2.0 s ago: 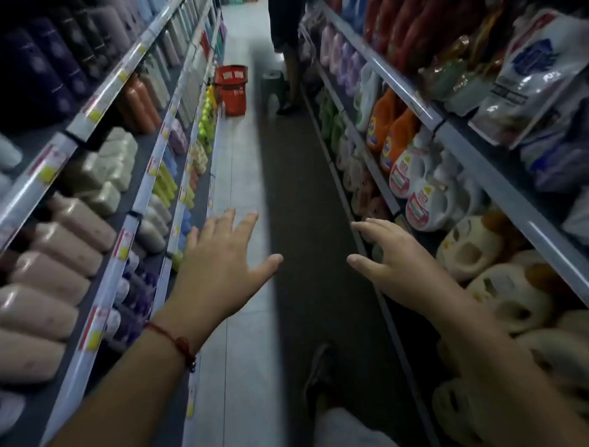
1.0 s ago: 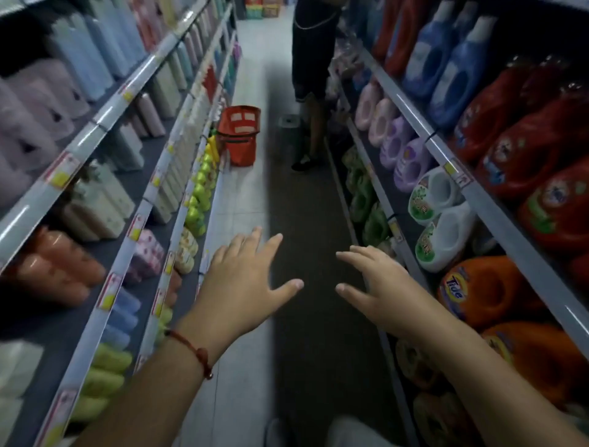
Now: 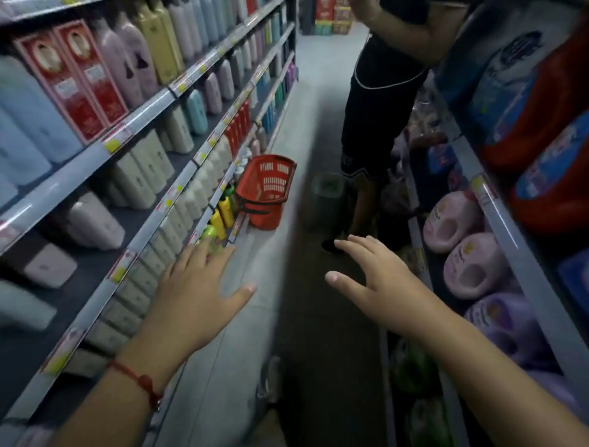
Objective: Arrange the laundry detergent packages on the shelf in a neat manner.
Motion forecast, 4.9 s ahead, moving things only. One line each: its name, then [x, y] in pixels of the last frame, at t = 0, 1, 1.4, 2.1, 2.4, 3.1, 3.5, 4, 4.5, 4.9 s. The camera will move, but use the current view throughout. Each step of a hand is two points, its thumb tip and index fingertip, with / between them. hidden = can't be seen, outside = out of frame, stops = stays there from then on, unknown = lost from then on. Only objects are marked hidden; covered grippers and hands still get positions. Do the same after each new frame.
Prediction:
left hand: [257, 282]/[233, 241] outside outside outside outside outside outside outside outside outside
right hand: [327, 272]/[334, 233] outside outside outside outside outside outside outside outside outside

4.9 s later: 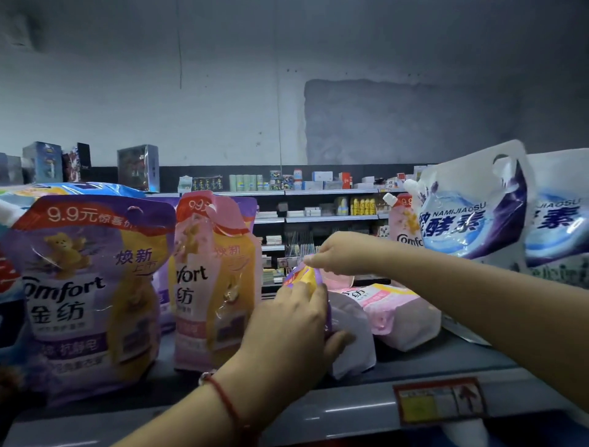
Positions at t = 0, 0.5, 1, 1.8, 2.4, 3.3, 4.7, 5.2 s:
purple Comfort softener pouch: [331, 321] [327, 324] [322, 314] [317, 258] [307, 261] [305, 277] stops
pink Comfort softener pouch: [391, 313] [391, 313] [391, 313] [391, 313] [391, 313] [391, 313] [392, 305] [402, 248]
left hand: [356, 324]/[328, 272] [338, 327]/[330, 280] [335, 331]/[326, 273] [349, 310]/[297, 240] [323, 341]/[331, 275] [413, 336]/[400, 289] [429, 289]/[397, 309] [479, 317]/[410, 238]
right hand: [301, 258]/[328, 274] [298, 273]/[310, 285] [297, 267]/[310, 277] [306, 201]/[310, 209] [333, 218]/[324, 223] [403, 279]/[397, 274] [369, 267]/[384, 272] [399, 212]/[398, 207]

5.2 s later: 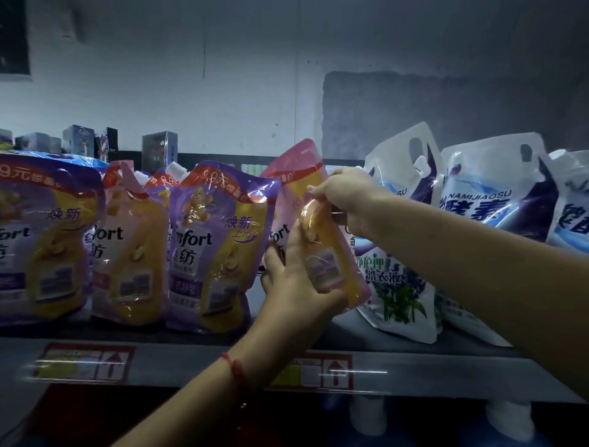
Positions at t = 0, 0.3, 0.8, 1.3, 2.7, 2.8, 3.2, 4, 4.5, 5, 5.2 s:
pink Comfort softener pouch: [315, 229] [315, 239] [319, 245] [317, 243] [542, 202] [542, 202] hidden hidden hidden hidden hidden
left hand: [353, 295]/[303, 215] [349, 306]/[326, 229] [331, 312]/[327, 235] [344, 344]/[343, 269] outside outside outside outside outside outside outside
right hand: [308, 191]/[310, 187] [334, 207]/[338, 199] [335, 242]/[336, 211] [376, 344]/[380, 262] outside outside outside outside outside outside outside

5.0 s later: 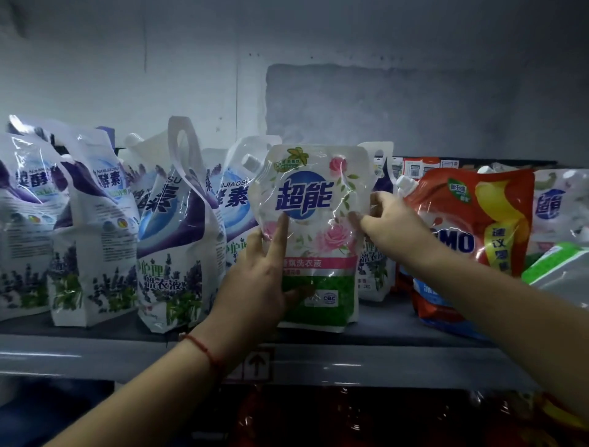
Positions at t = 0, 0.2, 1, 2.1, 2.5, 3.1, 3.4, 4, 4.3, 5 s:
white and green rose-print detergent pouch: [558, 272] [558, 272] [558, 272] [564, 278] [551, 281] [579, 238] outside [542, 234] [520, 240] [548, 235]
left hand: [315, 288]/[282, 207] [320, 283]/[288, 215] [464, 346]/[433, 259] outside outside outside outside outside [570, 304]/[571, 235] outside/[586, 275]
right hand: [350, 212]/[353, 207] [348, 243]/[351, 210] [493, 339]/[474, 253] outside [588, 241]/outside outside outside outside outside/[584, 200] outside

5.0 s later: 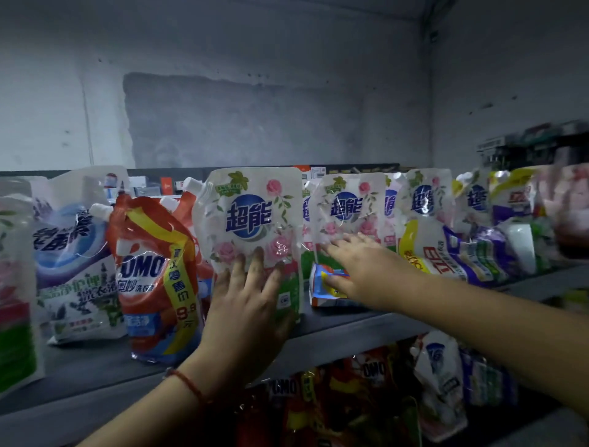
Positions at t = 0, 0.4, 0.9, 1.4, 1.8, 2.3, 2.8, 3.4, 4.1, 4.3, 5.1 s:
red OMO detergent pouch: [333, 286] [333, 286] [391, 283] [384, 288] [375, 288] [369, 273] [361, 246] [337, 244] stops
left hand: [295, 314]/[273, 276] [354, 321]/[345, 259] [395, 299]/[380, 271] [391, 295]/[359, 281] [372, 284]/[355, 288] [362, 269]/[355, 281] [361, 261]/[366, 240] [368, 296]/[363, 247] [371, 273]/[356, 245] [409, 277]/[388, 248] [465, 280]/[439, 256]
right hand: [323, 273]/[320, 236] [397, 317]/[386, 275] [425, 281]/[439, 298] [414, 291]/[430, 299] [410, 293]/[419, 293] [384, 248]/[383, 250] [368, 190]/[370, 190] [355, 186]/[362, 189] [401, 232]/[385, 199] [439, 257]/[419, 223] [449, 245]/[432, 214]

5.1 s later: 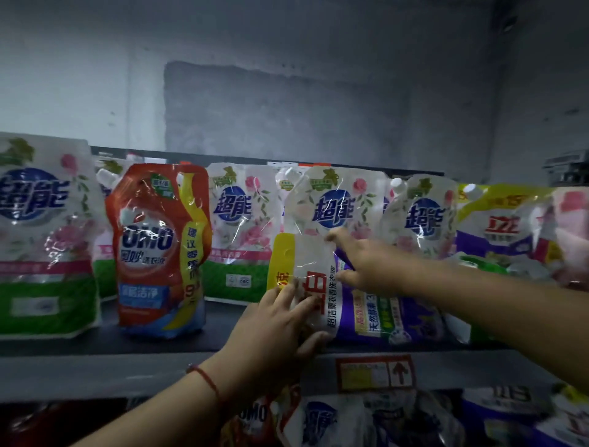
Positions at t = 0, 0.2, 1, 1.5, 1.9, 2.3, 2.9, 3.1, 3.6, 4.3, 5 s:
white, purple and yellow Liby detergent pouch: [354, 293] [350, 289] [306, 244] [321, 252] [323, 249] [317, 252] stops
white and green rose-print detergent pouch: [497, 290] [497, 290] [497, 290] [497, 290] [497, 290] [497, 290] [497, 290] [497, 290] [504, 300] [516, 267] [487, 259]
left hand: [328, 330]/[320, 287] [326, 329]/[317, 286] [350, 300]/[270, 234] [308, 316]/[306, 244] [323, 327]/[303, 263] [349, 352]/[344, 277] [511, 371]/[492, 290] [561, 348]/[531, 279] [525, 302]/[495, 257] [507, 295]/[472, 240] [497, 321]/[483, 273]
right hand: [332, 274]/[325, 229] [332, 264]/[329, 234] [319, 210]/[328, 202] [352, 247]/[355, 246] [335, 308]/[354, 269] [404, 354]/[399, 279] [563, 374]/[553, 305] outside/[584, 299] [546, 306]/[547, 315] [557, 215]/[551, 224] [499, 179]/[490, 181]

